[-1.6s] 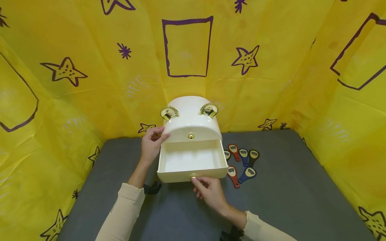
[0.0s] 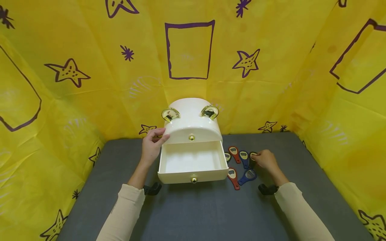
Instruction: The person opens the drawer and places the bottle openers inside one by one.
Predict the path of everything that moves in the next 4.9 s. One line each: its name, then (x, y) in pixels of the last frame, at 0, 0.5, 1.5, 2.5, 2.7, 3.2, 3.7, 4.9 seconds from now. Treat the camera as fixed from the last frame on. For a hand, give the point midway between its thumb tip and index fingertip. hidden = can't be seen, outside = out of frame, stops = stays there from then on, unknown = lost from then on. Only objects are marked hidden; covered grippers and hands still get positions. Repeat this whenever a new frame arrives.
black bottle opener: (253, 158) (253, 157) (254, 156) (258, 149) (257, 144) (253, 128) (241, 121) (178, 160)
right hand: (253, 161) (253, 162) (258, 163) (260, 153) (259, 147) (255, 131) (244, 125) (182, 164)

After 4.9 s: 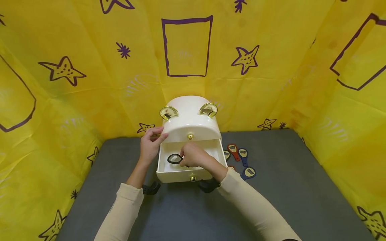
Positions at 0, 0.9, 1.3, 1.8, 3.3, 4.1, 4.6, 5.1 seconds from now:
blue bottle opener: (244, 156) (244, 156) (244, 156) (242, 155) (244, 154) (244, 150) (244, 137) (234, 128)
right hand: (180, 163) (217, 145) (233, 150) (243, 160) (247, 161) (246, 156) (246, 141) (236, 134)

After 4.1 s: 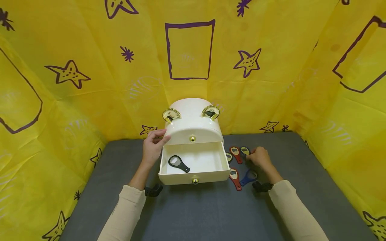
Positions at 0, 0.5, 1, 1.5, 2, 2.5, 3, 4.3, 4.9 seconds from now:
blue bottle opener: (246, 153) (246, 140) (236, 131) (211, 142) (198, 153) (196, 156) (195, 161) stops
right hand: (248, 158) (248, 144) (238, 136) (215, 148) (202, 158) (200, 162) (197, 152) (244, 177) (244, 180)

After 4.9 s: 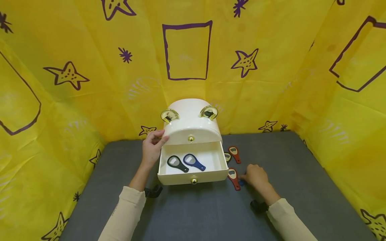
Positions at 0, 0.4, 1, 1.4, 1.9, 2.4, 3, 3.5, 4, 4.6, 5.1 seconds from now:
blue bottle opener: (242, 181) (246, 168) (247, 167) (247, 165) (247, 157) (241, 147) (235, 137) (226, 134) (214, 138) (204, 153) (204, 154)
right hand: (243, 180) (251, 176) (251, 176) (249, 173) (249, 162) (244, 151) (238, 142) (229, 139) (217, 143) (208, 159) (206, 160)

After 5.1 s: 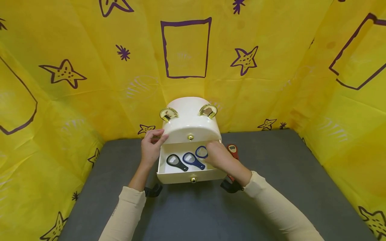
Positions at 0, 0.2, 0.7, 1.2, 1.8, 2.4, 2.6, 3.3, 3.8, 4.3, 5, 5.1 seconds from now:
cream middle drawer with gold knob: (192, 167) (192, 167) (192, 167) (192, 167) (192, 167) (192, 167) (192, 166) (191, 153) (191, 148) stops
right hand: (206, 159) (207, 158) (203, 154) (203, 166) (196, 191) (190, 187) (189, 184) (187, 162) (188, 154) (190, 163) (187, 169) (188, 174)

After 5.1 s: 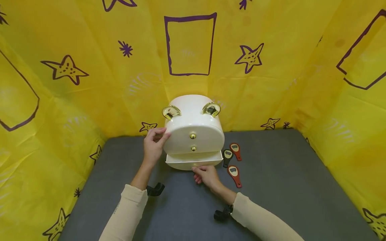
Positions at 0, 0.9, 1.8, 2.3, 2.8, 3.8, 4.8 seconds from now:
cream curved bottom drawer with gold knob: (194, 162) (196, 172) stops
red bottle opener: (236, 151) (236, 151) (236, 151) (236, 151) (235, 149) (235, 149) (243, 138)
right hand: (190, 173) (192, 194) (206, 202) (228, 155) (234, 150) (237, 156) (244, 142)

